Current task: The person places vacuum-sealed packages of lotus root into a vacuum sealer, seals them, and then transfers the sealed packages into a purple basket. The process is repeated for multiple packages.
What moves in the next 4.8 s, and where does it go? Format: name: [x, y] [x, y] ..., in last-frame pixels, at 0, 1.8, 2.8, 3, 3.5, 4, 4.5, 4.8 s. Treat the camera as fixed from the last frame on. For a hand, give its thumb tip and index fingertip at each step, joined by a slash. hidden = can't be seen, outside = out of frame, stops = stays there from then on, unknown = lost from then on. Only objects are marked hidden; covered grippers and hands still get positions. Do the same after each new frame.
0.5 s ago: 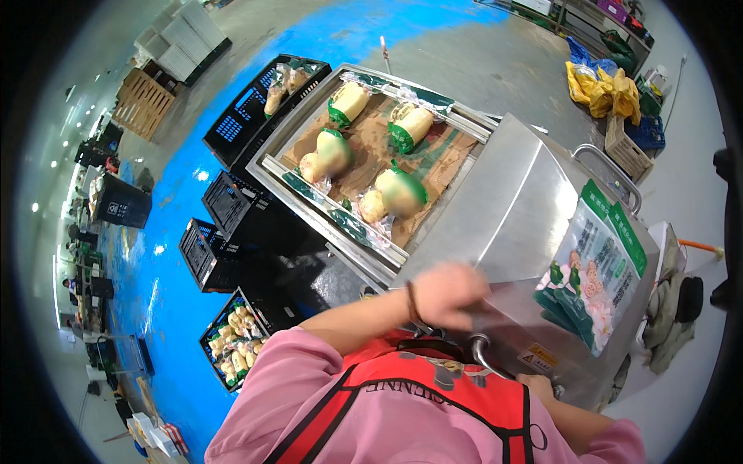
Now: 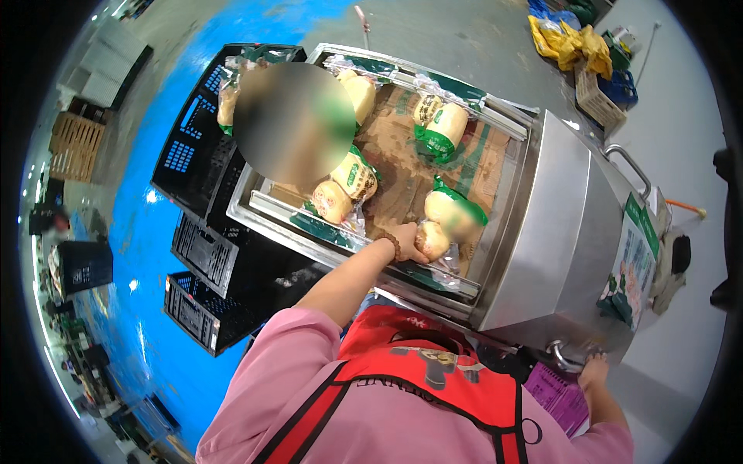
vacuum-sealed lotus root package: [445, 223] [378, 146] [378, 146] [340, 175] [366, 180] [388, 169] [574, 295] [561, 434]
vacuum-sealed lotus root package: [344, 188] [348, 172] [318, 165] [323, 167] [332, 170] [378, 155] [613, 291] [593, 428]
vacuum-sealed lotus root package: [440, 125] [435, 129] [408, 139] [403, 143] [407, 149] [561, 414] outside outside
vacuum-sealed lotus root package: [355, 97] [355, 97] [355, 97] [355, 97] [368, 97] [619, 346] outside [545, 456]
stainless steel vacuum sealer lid: [575, 244] [596, 250] stops
left hand: [424, 261]/[413, 235] [349, 217]/[352, 215] [325, 207]/[304, 187] [316, 222]/[302, 214] [323, 212]/[323, 222] [348, 153]/[345, 160] [562, 330]/[586, 307] [600, 421]/[600, 419]
right hand: [580, 370]/[586, 362] [439, 119]/[459, 120] [386, 86]/[387, 98] [378, 85]/[377, 95] [397, 96]/[407, 109] [631, 369]/[621, 360] outside outside/[544, 462]

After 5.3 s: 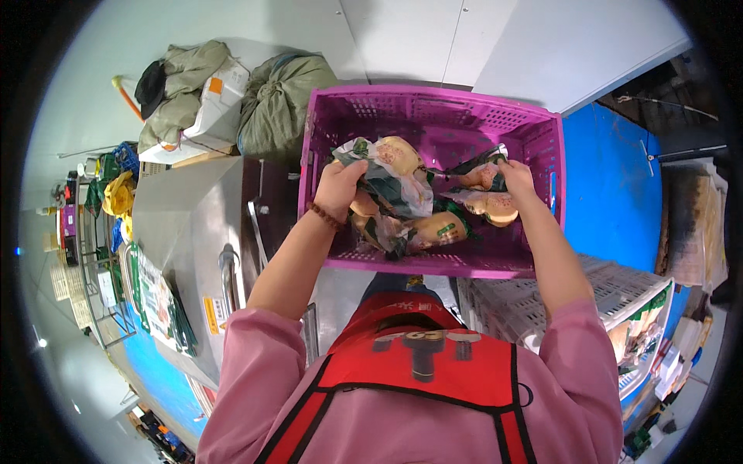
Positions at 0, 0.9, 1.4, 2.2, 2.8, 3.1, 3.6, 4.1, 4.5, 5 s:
vacuum-sealed lotus root package: [395, 168] [406, 133] [394, 137] [390, 142] [378, 141] [377, 129] [380, 143] [383, 132] [378, 120] [378, 120]
vacuum-sealed lotus root package: [363, 202] [380, 144] [368, 161] [359, 141] [347, 140] [351, 128] stops
vacuum-sealed lotus root package: [488, 205] [466, 171] [466, 171] [466, 171] [466, 171] [466, 171] [463, 188] [419, 139] [406, 131] [418, 137]
vacuum-sealed lotus root package: [482, 175] [478, 149] [478, 149] [478, 149] [478, 149] [478, 149] [478, 149] [478, 149] [478, 149] [479, 160]
left hand: [363, 163]/[370, 165] [385, 151]/[360, 117] [360, 179]/[362, 159] [365, 189]/[356, 160] [351, 179]/[333, 146] [373, 165]/[361, 133] [388, 170]/[369, 130] [382, 151]/[372, 119] [400, 157]/[386, 124] [420, 161]/[403, 131]
right hand: [497, 160]/[496, 168] [413, 205]/[412, 180] [405, 156]/[411, 141] [409, 149]/[402, 147] [383, 145]/[387, 149] [383, 149]/[389, 138] [460, 195]/[487, 178] [411, 154]/[403, 145] [419, 147]/[414, 126] [478, 169]/[496, 142]

